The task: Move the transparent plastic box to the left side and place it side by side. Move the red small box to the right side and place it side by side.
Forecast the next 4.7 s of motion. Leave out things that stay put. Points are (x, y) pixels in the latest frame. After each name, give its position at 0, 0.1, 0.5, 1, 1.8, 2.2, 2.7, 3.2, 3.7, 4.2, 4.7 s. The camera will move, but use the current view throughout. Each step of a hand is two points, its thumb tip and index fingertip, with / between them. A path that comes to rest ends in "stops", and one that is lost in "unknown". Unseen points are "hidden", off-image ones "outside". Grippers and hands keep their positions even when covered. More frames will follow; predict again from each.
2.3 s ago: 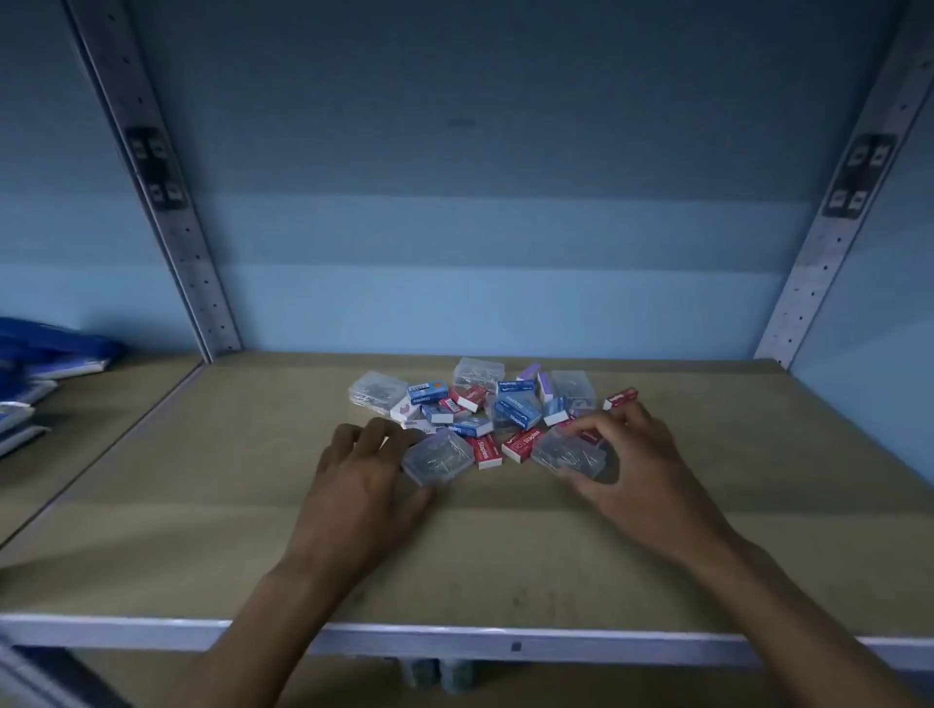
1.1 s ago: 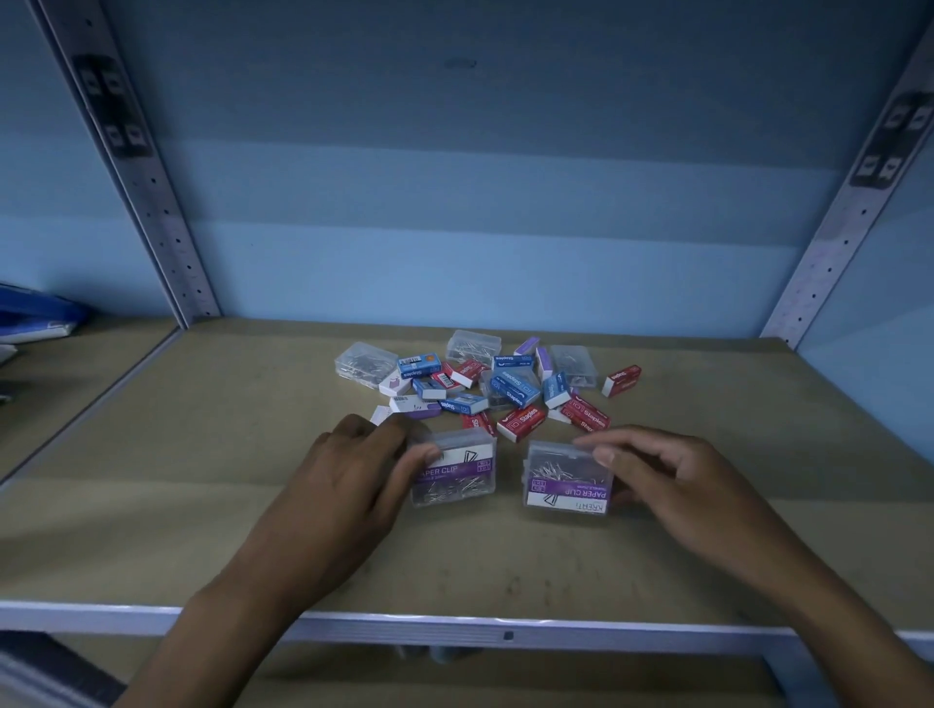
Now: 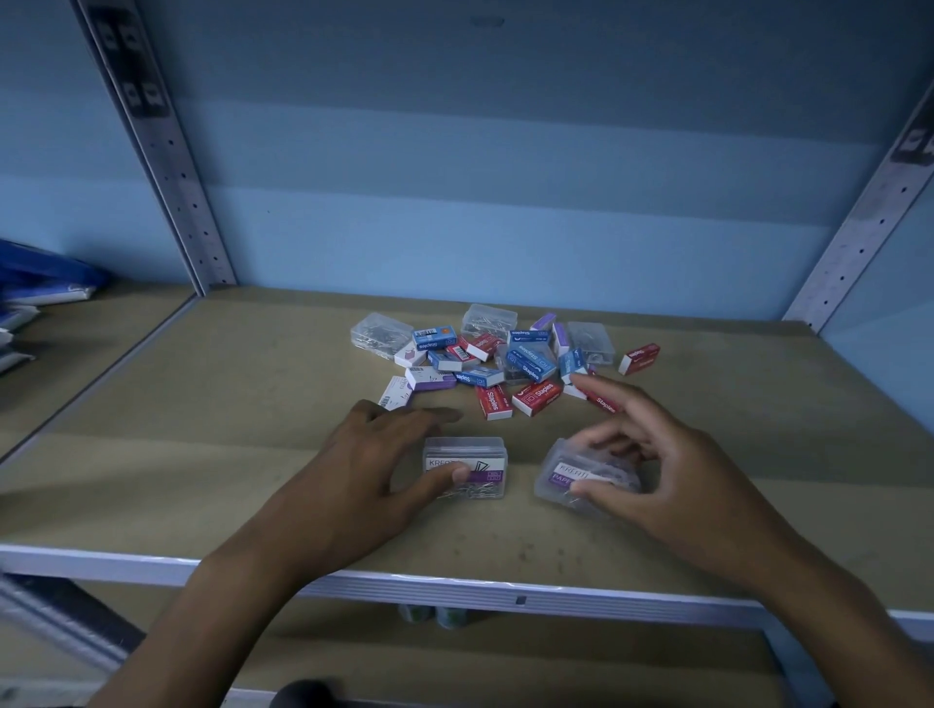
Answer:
clear plastic paper clip box: (466, 467) (465, 468) (465, 468) (387, 469) (231, 490) (230, 493) stops
clear plastic paper clip box: (587, 477) (579, 482) (576, 484) (495, 474) (342, 501) (334, 505) (329, 506) stops
small red staples box: (493, 400) (493, 400) (493, 400) (493, 400) (493, 400) (493, 400) (493, 400) (493, 400) (511, 394) (516, 432) (527, 479)
small red staples box: (536, 396) (536, 396) (536, 396) (536, 396) (536, 396) (536, 396) (536, 396) (536, 396) (545, 400) (573, 457) (594, 500)
left hand: (460, 469)/(463, 412) (461, 472)/(462, 414) (446, 475)/(452, 438) (354, 474)/(370, 435) (179, 499)/(210, 446) (188, 498)/(202, 412) (460, 449)/(456, 422) (495, 467)/(489, 416) (523, 442)/(528, 397) (524, 472)/(540, 429) (511, 476)/(547, 430)
right hand: (577, 490)/(573, 380) (568, 492)/(559, 385) (593, 503)/(580, 450) (511, 488)/(501, 444) (351, 515)/(344, 471) (358, 496)/(361, 440) (533, 455)/(521, 418) (563, 433)/(542, 385) (598, 442)/(541, 396) (630, 474)/(559, 447) (616, 500)/(598, 464)

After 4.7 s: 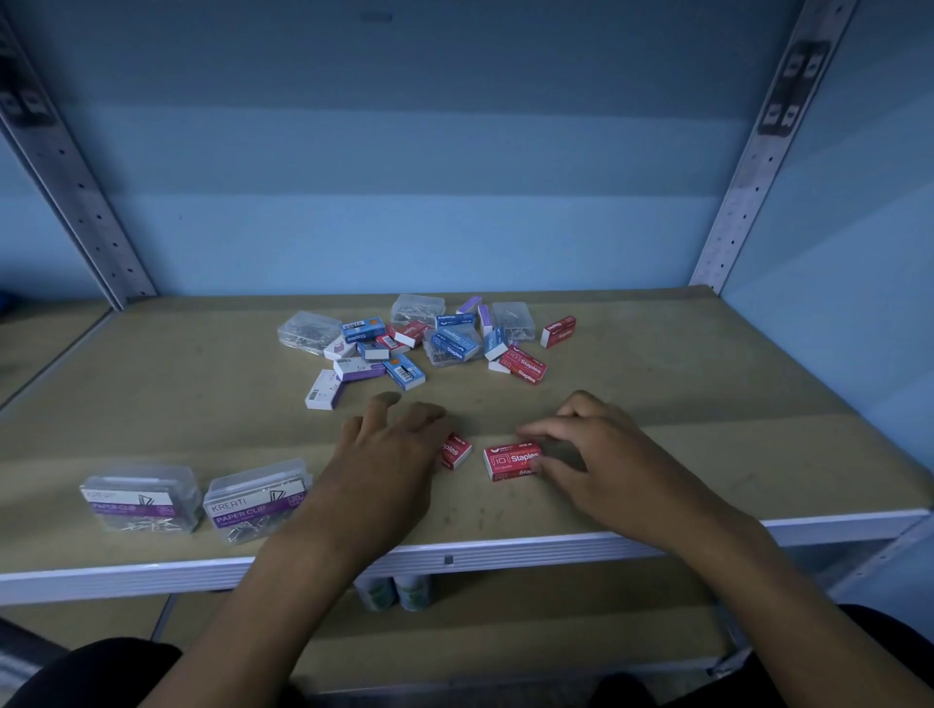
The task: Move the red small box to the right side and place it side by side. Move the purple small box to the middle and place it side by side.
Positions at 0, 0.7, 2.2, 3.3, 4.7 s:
small red staples box: (454, 451) (449, 477) (539, 489) (517, 498) (517, 498)
small red staples box: (512, 461) (526, 474) (622, 488) (591, 496) (591, 496)
small purple and white box: (324, 388) (324, 388) (324, 388) hidden (350, 407)
small purple and white box: (359, 368) (359, 368) (359, 368) hidden (414, 399)
left hand: (432, 448)/(464, 403) (455, 496)/(458, 444) (546, 503)/(540, 471) (409, 405)/(393, 378) (330, 417)/(341, 397)
right hand: (531, 459)/(515, 429) (541, 479)/(526, 459) (627, 497)/(618, 469) (505, 427)/(494, 425) (406, 421)/(413, 389)

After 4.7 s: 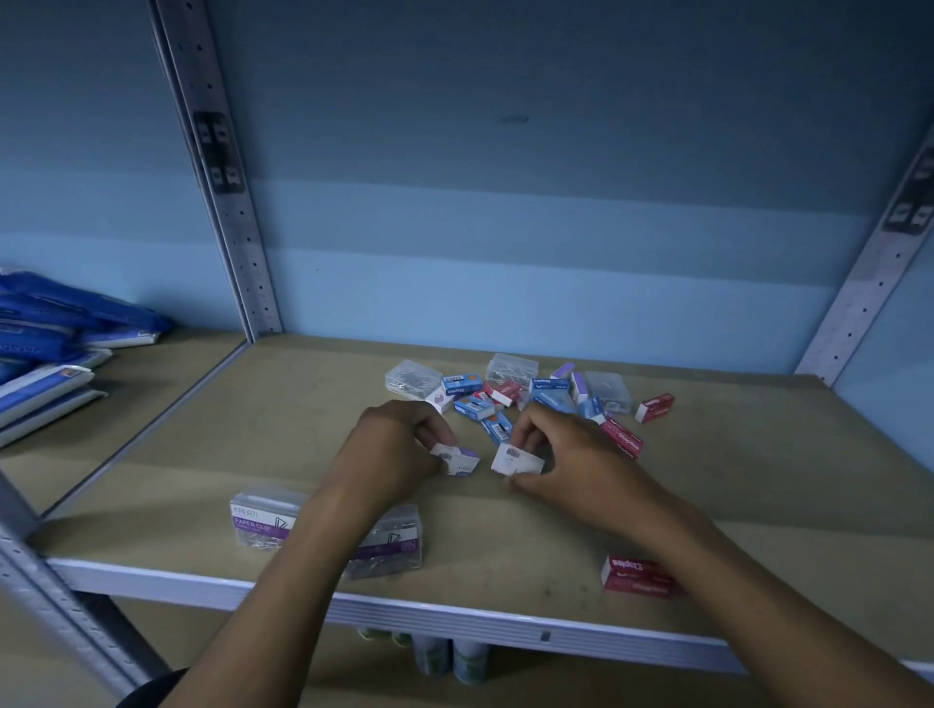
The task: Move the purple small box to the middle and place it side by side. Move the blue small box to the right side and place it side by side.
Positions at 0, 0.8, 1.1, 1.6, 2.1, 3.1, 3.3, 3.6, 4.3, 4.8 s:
small purple and white box: (455, 460) (486, 494) (488, 498) (493, 505) (508, 505) (476, 558) stops
small purple and white box: (517, 461) (550, 502) (545, 512) (537, 507) (553, 507) (554, 561) stops
left hand: (436, 467)/(450, 450) (484, 507)/(472, 475) (473, 465)/(517, 448) (480, 494)/(504, 481) (514, 503)/(511, 493) (488, 551)/(493, 539) (489, 547)/(497, 536) (488, 546)/(494, 537) (528, 498)/(507, 457) (564, 476)/(518, 427)
right hand: (509, 482)/(518, 452) (557, 503)/(538, 492) (541, 485)/(532, 496) (545, 502)/(534, 467) (563, 500)/(547, 483) (576, 550)/(549, 543) (576, 552)/(548, 546) (573, 553)/(543, 543) (583, 490)/(565, 487) (566, 448)/(547, 402)

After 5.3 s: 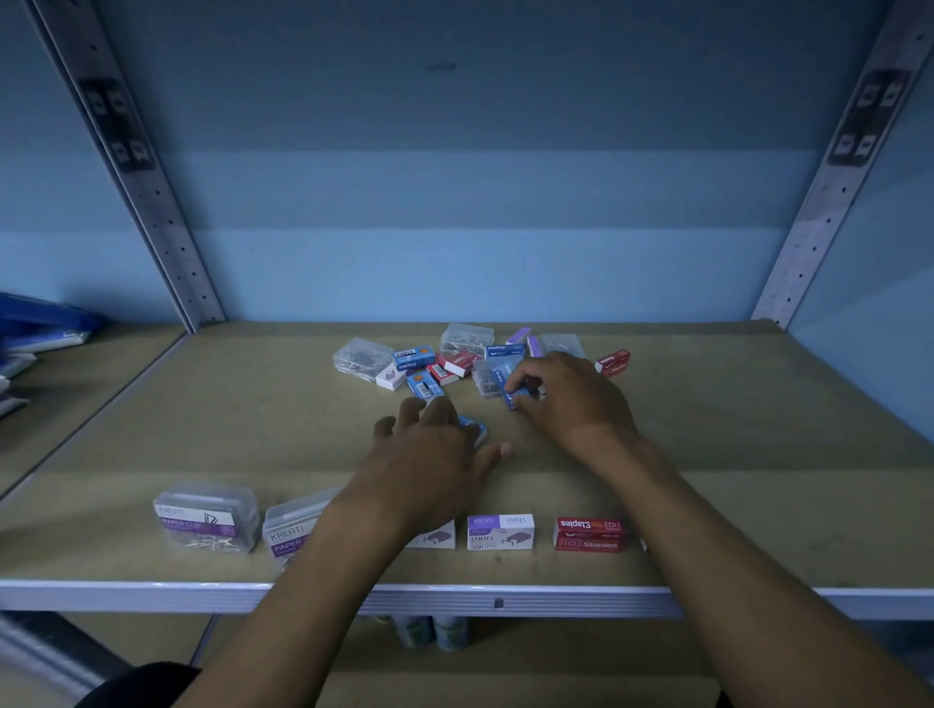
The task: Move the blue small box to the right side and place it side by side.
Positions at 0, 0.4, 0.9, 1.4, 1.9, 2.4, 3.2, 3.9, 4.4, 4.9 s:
small blue staples box: (470, 428) (466, 442) (469, 449) (463, 446) (462, 446) (455, 451) (453, 461) (614, 447) (753, 508) (755, 531)
small blue staples box: (509, 384) (501, 389) (490, 392) (477, 407) (486, 416) (535, 449) (519, 454) (774, 485) outside outside
left hand: (506, 442)/(484, 435) (439, 428)/(456, 399) (464, 459)/(459, 431) (443, 430)/(449, 431) (454, 445)/(458, 426) (447, 449)/(451, 437) (447, 463)/(455, 436) (620, 456)/(618, 435) (764, 515)/(761, 498) (775, 542)/(768, 518)
right hand: (515, 394)/(505, 386) (531, 401)/(507, 399) (514, 412)/(492, 407) (500, 408)/(482, 387) (502, 421)/(489, 411) (514, 417)/(541, 432) (505, 468)/(505, 439) (749, 480)/(730, 461) (861, 523)/(834, 500) (867, 545)/(841, 510)

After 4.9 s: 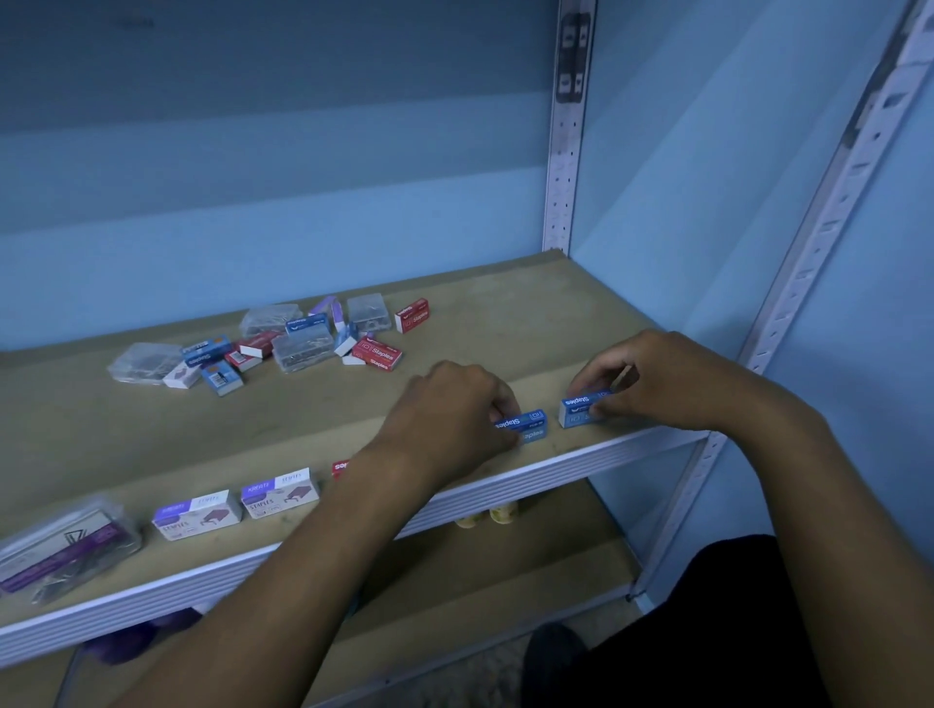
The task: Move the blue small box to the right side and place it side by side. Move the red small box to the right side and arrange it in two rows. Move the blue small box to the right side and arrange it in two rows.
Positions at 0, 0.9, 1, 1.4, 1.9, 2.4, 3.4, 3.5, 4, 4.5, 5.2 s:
small red staples box: (370, 352) (370, 352) (370, 352) (379, 354) (368, 366) (296, 417) (303, 439) (314, 437) (358, 434) (350, 436) (350, 436)
small red staples box: (412, 315) (412, 315) (412, 315) (411, 315) (404, 329) (387, 388) (400, 419) (408, 415) (443, 419) stops
left hand: (518, 430)/(517, 412) (358, 371)/(375, 329) (362, 364)/(381, 323) (375, 351)/(383, 335) (364, 362)/(370, 348) (297, 415)/(306, 397) (304, 436)/(307, 422) (315, 431)/(316, 419) (361, 430)/(362, 413) (323, 409)/(309, 397) (287, 401)/(249, 393)
right hand: (588, 413)/(571, 391) (462, 330)/(443, 315) (452, 322)/(428, 304) (433, 312)/(404, 302) (409, 325)/(401, 326) (391, 383)/(372, 370) (398, 412)/(386, 404) (407, 407)/(395, 400) (440, 408)/(429, 402) (418, 383)/(417, 383) (336, 364)/(329, 343)

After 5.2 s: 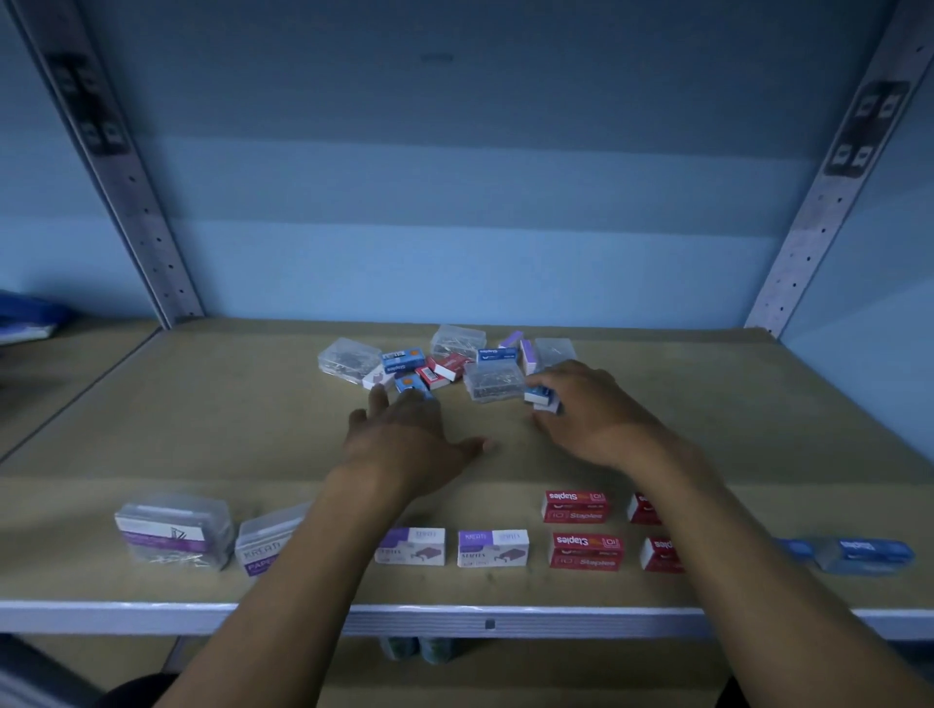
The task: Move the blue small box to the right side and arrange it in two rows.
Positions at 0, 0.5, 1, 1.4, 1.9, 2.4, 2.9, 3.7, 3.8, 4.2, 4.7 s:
small blue staples box: (412, 385) (448, 421) (461, 455) (471, 465) (477, 461) (485, 453) (666, 441) (743, 492) (741, 498) stops
small blue staples box: (539, 394) (560, 411) (554, 446) (552, 453) (556, 459) (574, 444) (743, 458) (802, 495) (800, 500) stops
left hand: (492, 440)/(442, 416) (509, 465)/(463, 459) (417, 441)/(484, 401) (466, 466)/(475, 438) (471, 446)/(485, 444) (485, 452)/(490, 437) (680, 445)/(670, 433) (755, 487)/(741, 473) (755, 493)/(738, 477) (755, 489)/(724, 451) (570, 437)/(544, 417)
right hand: (533, 409)/(523, 382) (560, 422)/(551, 413) (560, 438)/(555, 423) (561, 466)/(558, 439) (567, 470)/(546, 434) (588, 447)/(575, 431) (765, 468)/(753, 444) (839, 500)/(821, 482) (835, 504)/(818, 483) (827, 478)/(821, 455) (712, 431)/(706, 419)

